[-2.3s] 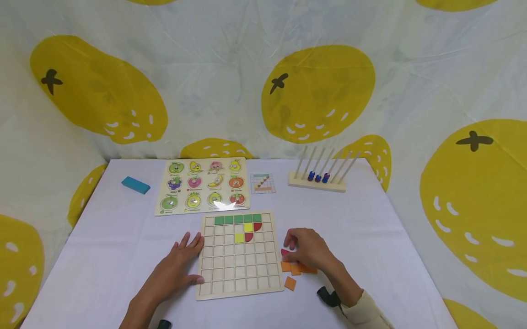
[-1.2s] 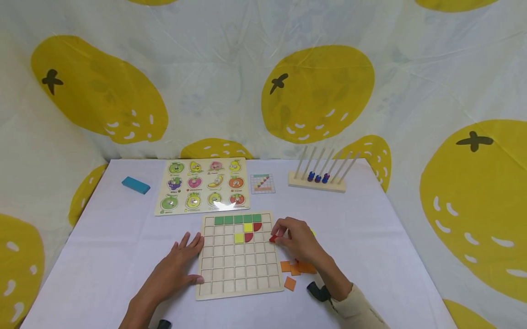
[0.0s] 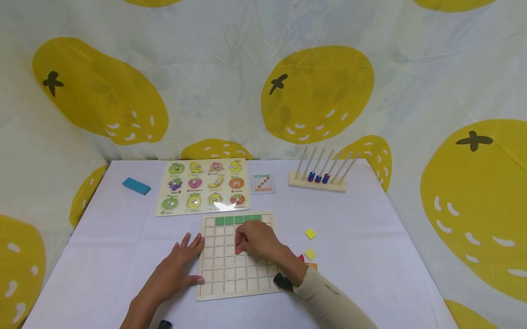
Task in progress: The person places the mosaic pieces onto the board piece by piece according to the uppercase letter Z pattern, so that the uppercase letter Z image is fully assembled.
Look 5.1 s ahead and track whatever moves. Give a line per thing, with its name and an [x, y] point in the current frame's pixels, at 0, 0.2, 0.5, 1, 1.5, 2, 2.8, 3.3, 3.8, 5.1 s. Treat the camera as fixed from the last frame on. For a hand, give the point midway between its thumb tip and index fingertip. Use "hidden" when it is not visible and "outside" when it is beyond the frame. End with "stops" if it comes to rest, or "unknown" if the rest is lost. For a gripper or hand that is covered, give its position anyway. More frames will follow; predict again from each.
yellow square tile: [310, 234] [310, 234] [310, 234] [310, 234] [310, 234] [302, 235] [257, 235] [231, 246] [228, 251] [229, 250]
right hand: [244, 248] [244, 249] [251, 246] [284, 237] [315, 232] [308, 236] [262, 234] [238, 245] [234, 253] [302, 259]

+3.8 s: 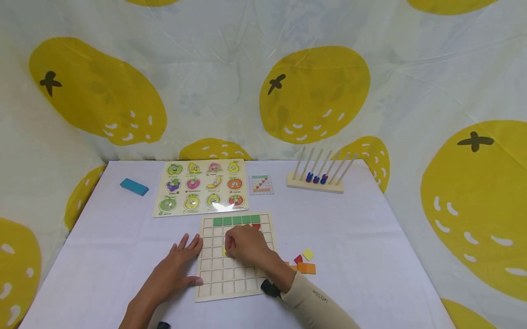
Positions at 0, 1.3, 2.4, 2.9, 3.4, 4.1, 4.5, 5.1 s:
red quarter-circle tile: [298, 259] [298, 260] [296, 257] [294, 251] [282, 243] [235, 257] [227, 262] [227, 263]
right hand: [232, 254] [300, 259] [301, 260] [298, 255] [288, 245] [241, 258] [232, 262] [238, 261]

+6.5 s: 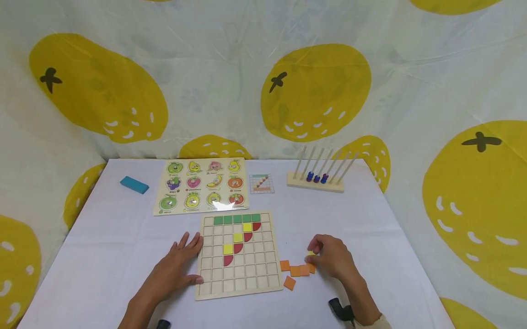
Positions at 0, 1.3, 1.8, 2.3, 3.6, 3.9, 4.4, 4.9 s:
yellow square tile: [310, 254] [245, 250] [220, 258] stops
orange square tile: [285, 265] [285, 265] [285, 265] [285, 265] [285, 265] [285, 262] [265, 258] [230, 271]
right hand: [314, 257] [252, 249] [227, 256] [223, 263] [289, 269] [291, 263] [270, 256] [236, 272]

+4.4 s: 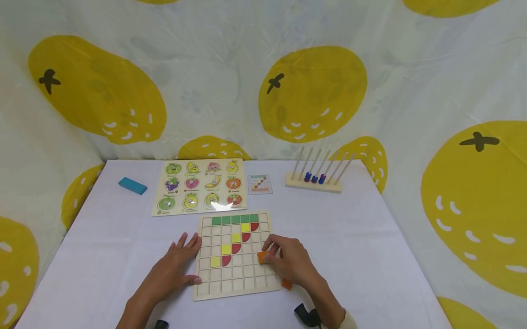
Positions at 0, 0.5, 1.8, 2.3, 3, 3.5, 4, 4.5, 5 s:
orange square tile: [263, 258] [228, 271] [215, 274] stops
orange square tile: [287, 284] [287, 284] [287, 284] [286, 281] [285, 277] [286, 278] [260, 274] [234, 270] [224, 272]
right hand: [268, 256] [234, 271] [228, 274] [284, 276] [288, 283] [291, 281] [261, 273] [239, 271] [230, 273]

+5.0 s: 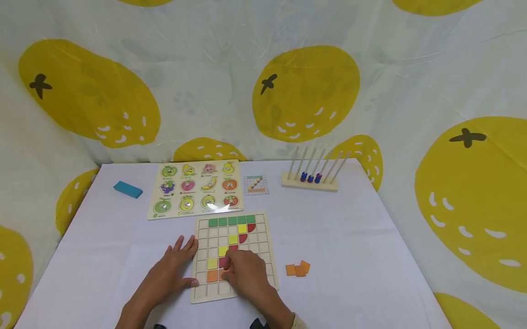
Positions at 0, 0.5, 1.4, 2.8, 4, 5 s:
orange square tile: [291, 270] [291, 270] [289, 267] [234, 273] stops
orange square tile: [300, 271] [300, 271] [300, 271] [300, 271] [297, 270] [250, 270]
right hand: [228, 275] [246, 270] [298, 271] [240, 273] [302, 274] [255, 270]

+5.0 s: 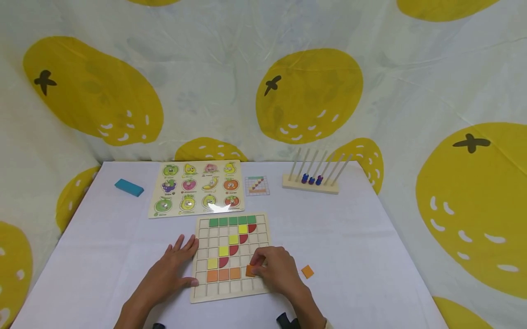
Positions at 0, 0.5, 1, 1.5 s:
right hand: [255, 271] [251, 273] [273, 271] [313, 274]

